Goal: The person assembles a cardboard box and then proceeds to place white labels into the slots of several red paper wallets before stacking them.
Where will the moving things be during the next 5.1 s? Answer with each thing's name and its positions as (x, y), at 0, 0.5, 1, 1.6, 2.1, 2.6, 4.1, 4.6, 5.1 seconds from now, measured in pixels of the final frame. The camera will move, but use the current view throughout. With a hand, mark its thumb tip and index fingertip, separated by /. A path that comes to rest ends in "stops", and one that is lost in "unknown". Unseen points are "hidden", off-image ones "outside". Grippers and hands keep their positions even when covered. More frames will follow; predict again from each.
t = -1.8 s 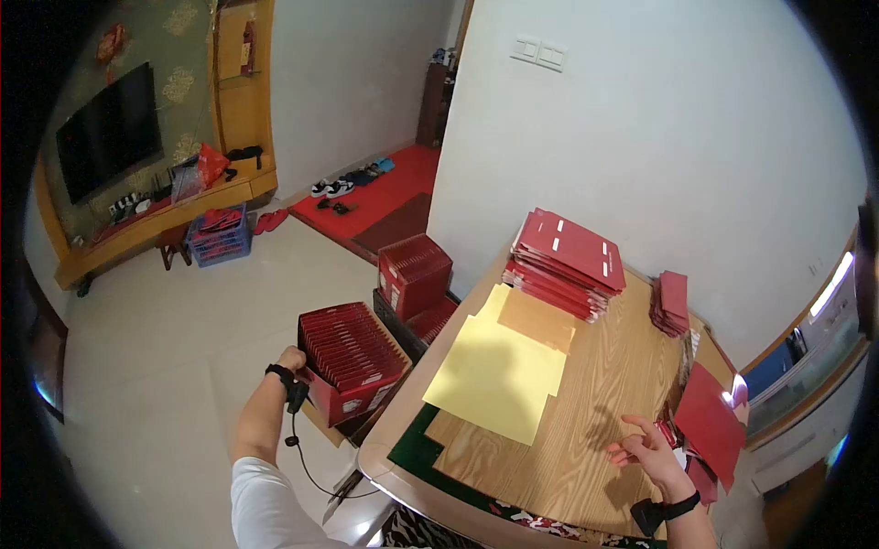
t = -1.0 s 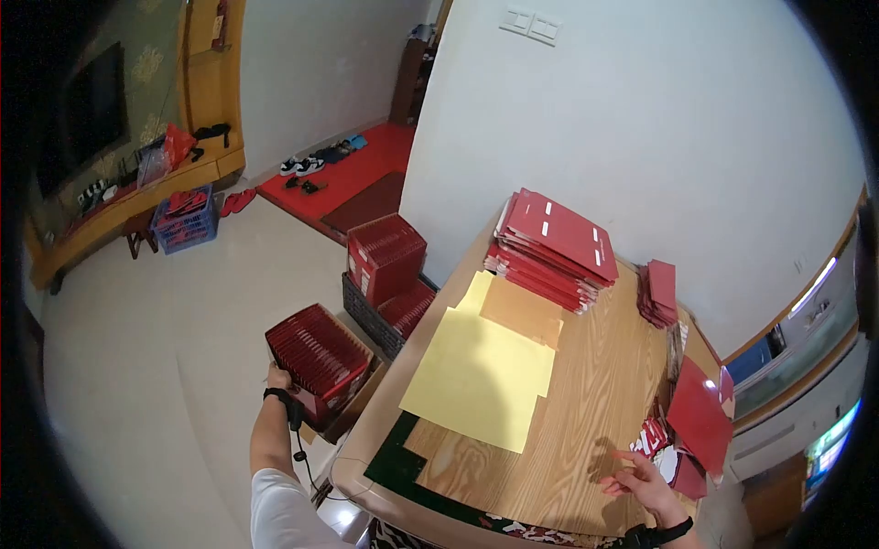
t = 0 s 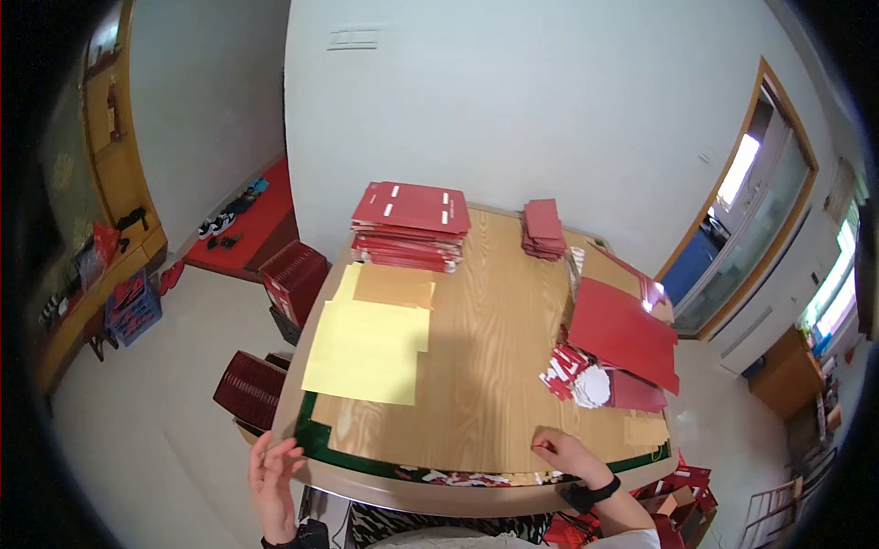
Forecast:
red folding cardboard box with brown interior: (622, 320) (622, 320) (622, 320) (625, 323) (621, 319) (623, 319) (537, 342) (520, 364) (517, 348)
left hand: (275, 455)/(270, 432) (434, 453)/(438, 438) (436, 457)/(440, 445) (429, 454)/(430, 441) (430, 453)/(432, 440) (430, 454)/(433, 440) (377, 422)/(344, 384) (384, 447)/(376, 425) (400, 462)/(388, 454)
right hand: (535, 450)/(540, 448) (532, 451)/(534, 443) (540, 442)/(533, 438) (645, 368)/(635, 373) (649, 365)/(639, 370) (651, 365)/(641, 375) (686, 401)/(684, 373) (670, 413)/(679, 376) (706, 419)/(745, 399)

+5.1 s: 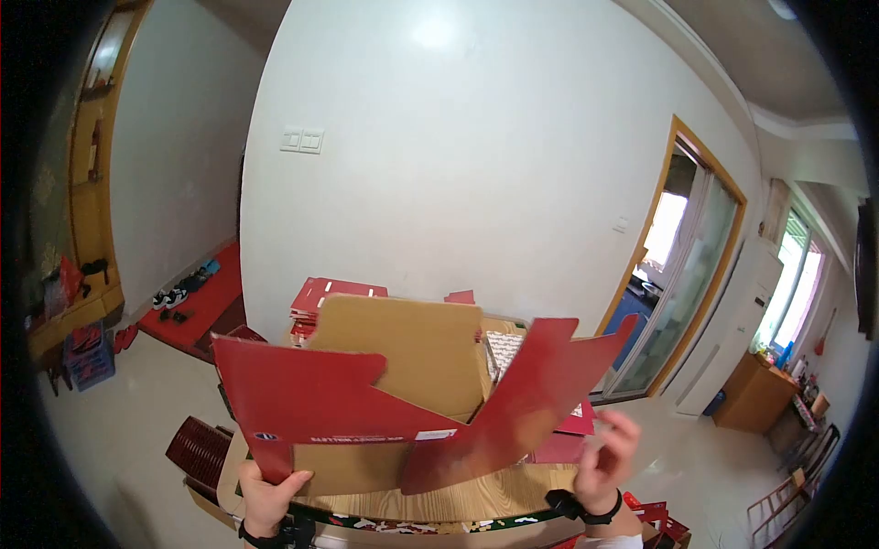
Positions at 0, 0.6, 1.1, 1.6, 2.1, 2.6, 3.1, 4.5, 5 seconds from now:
red folding cardboard box with brown interior: (412, 405) (436, 415) (435, 414) (430, 427) (438, 409) (440, 412) (451, 380) (444, 422) (437, 425)
left hand: (309, 471)/(300, 464) (328, 477)/(319, 476) (334, 471)/(301, 431) (350, 467)/(337, 444) (327, 443)/(312, 423) (306, 423)/(285, 399) (353, 427)/(350, 399) (345, 447)/(356, 459) (332, 454)/(363, 467)
right hand: (578, 442)/(604, 417) (467, 459)/(474, 437) (444, 516)/(452, 505) (448, 514)/(438, 491) (498, 489)/(485, 467) (596, 433)/(589, 405) (596, 428)/(596, 403) (520, 507)/(550, 447) (521, 493)/(549, 438)

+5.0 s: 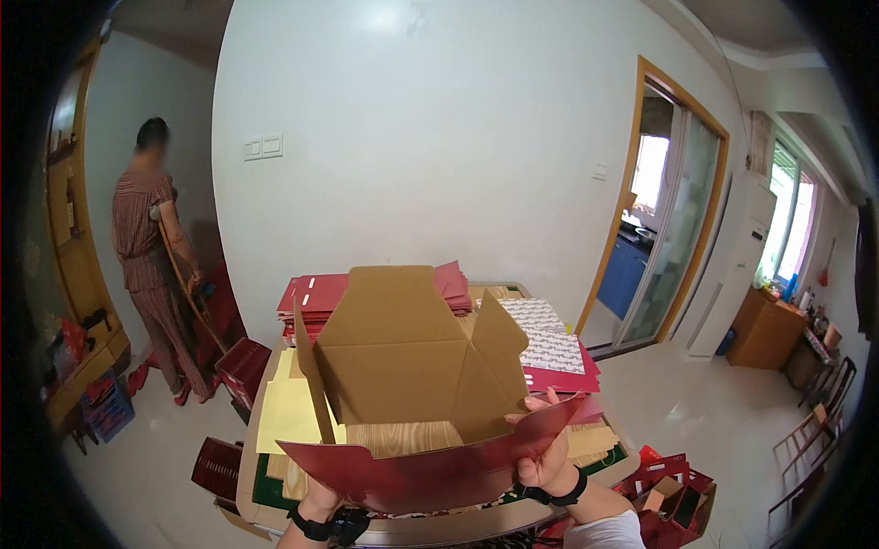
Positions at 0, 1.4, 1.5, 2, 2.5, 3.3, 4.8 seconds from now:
red folding cardboard box with brown interior: (416, 405) (408, 383) (410, 394) (407, 392) (407, 389) (389, 386) (407, 386)
left hand: (323, 447)/(357, 456) (307, 416)/(324, 406) (315, 427)/(327, 420) (327, 436)/(336, 432) (335, 434)/(350, 433) (310, 407)/(333, 401) (329, 403)/(316, 349)
right hand: (510, 467)/(533, 406) (487, 367)/(497, 361) (488, 382)/(496, 377) (485, 391)/(490, 391) (556, 373)/(483, 362) (441, 408)/(434, 379) (412, 461)/(394, 415)

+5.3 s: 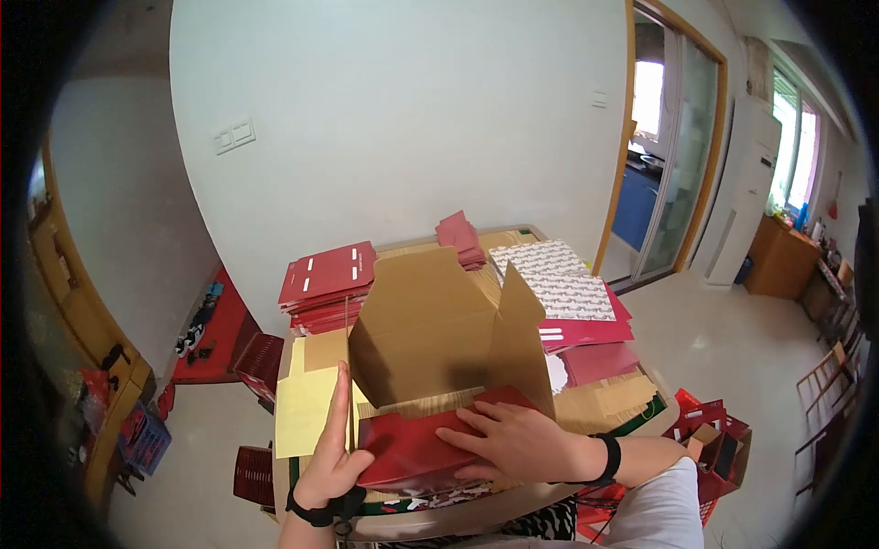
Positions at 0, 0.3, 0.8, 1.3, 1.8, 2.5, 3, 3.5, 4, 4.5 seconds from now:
left hand: (370, 443)/(338, 372) (328, 414)/(318, 364) (389, 424)/(377, 363) (380, 404)/(388, 369) (342, 397)/(359, 384) (347, 401)/(363, 381) (347, 409)/(372, 395) (347, 408)/(356, 386) (377, 437)/(350, 390) (408, 470)/(400, 421)

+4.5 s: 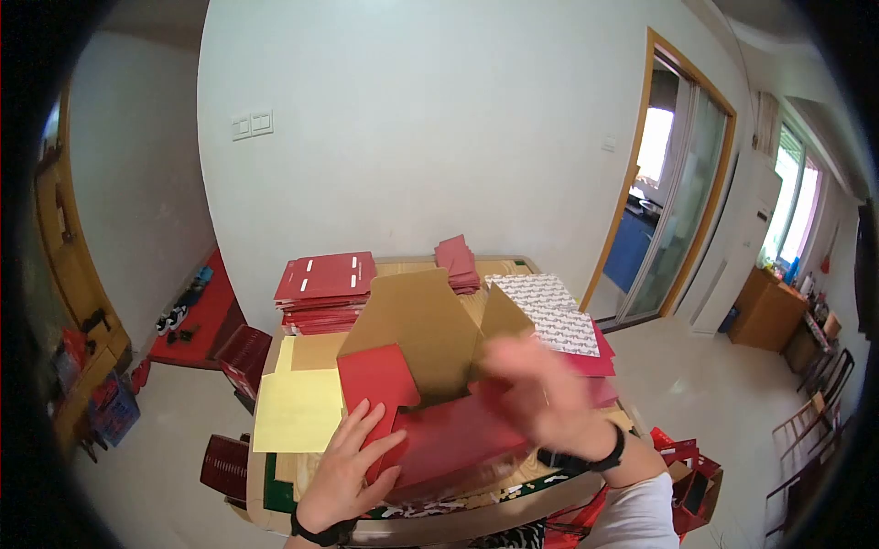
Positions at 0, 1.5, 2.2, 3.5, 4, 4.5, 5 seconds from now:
red folding cardboard box with brown interior: (433, 391) (436, 415) (433, 426) (431, 436) stops
left hand: (398, 474)/(397, 426) (388, 403)/(363, 340) (327, 409)/(336, 401) (364, 464)/(385, 432) (364, 469)/(387, 440) (369, 478)/(395, 443) (372, 482)/(394, 442)
right hand: (515, 388)/(502, 355) (477, 383)/(471, 332) (439, 418)/(411, 364) (437, 441)/(411, 369) (441, 439)/(404, 369) (442, 439)/(406, 368) (452, 446)/(399, 373)

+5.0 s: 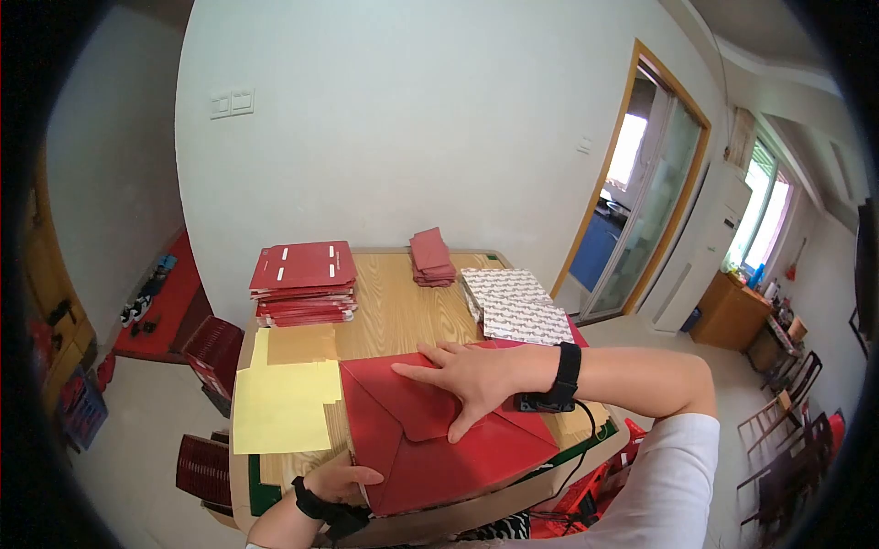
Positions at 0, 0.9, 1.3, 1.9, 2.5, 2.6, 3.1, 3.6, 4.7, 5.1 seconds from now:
red folding cardboard box with brown interior: (439, 430) (441, 432) (437, 420) (443, 427) (400, 360) (392, 374) (422, 391) (421, 393) (432, 381) (452, 333)
left hand: (378, 481)/(392, 438) (376, 485)/(391, 438) (389, 491)/(403, 451) (373, 458)/(386, 424) (430, 483)/(440, 449) (425, 479)/(433, 443) (411, 484)/(412, 458) (445, 491)/(425, 458) (402, 484)/(372, 443) (400, 446)/(360, 401)
right hand: (459, 438)/(400, 365) (448, 441)/(406, 374) (436, 418)/(398, 361) (448, 386)/(415, 338) (637, 410)/(651, 380) (664, 469)/(686, 450) (647, 513)/(661, 511) (638, 503)/(645, 506) (480, 465)/(481, 415) (487, 431)/(500, 378)

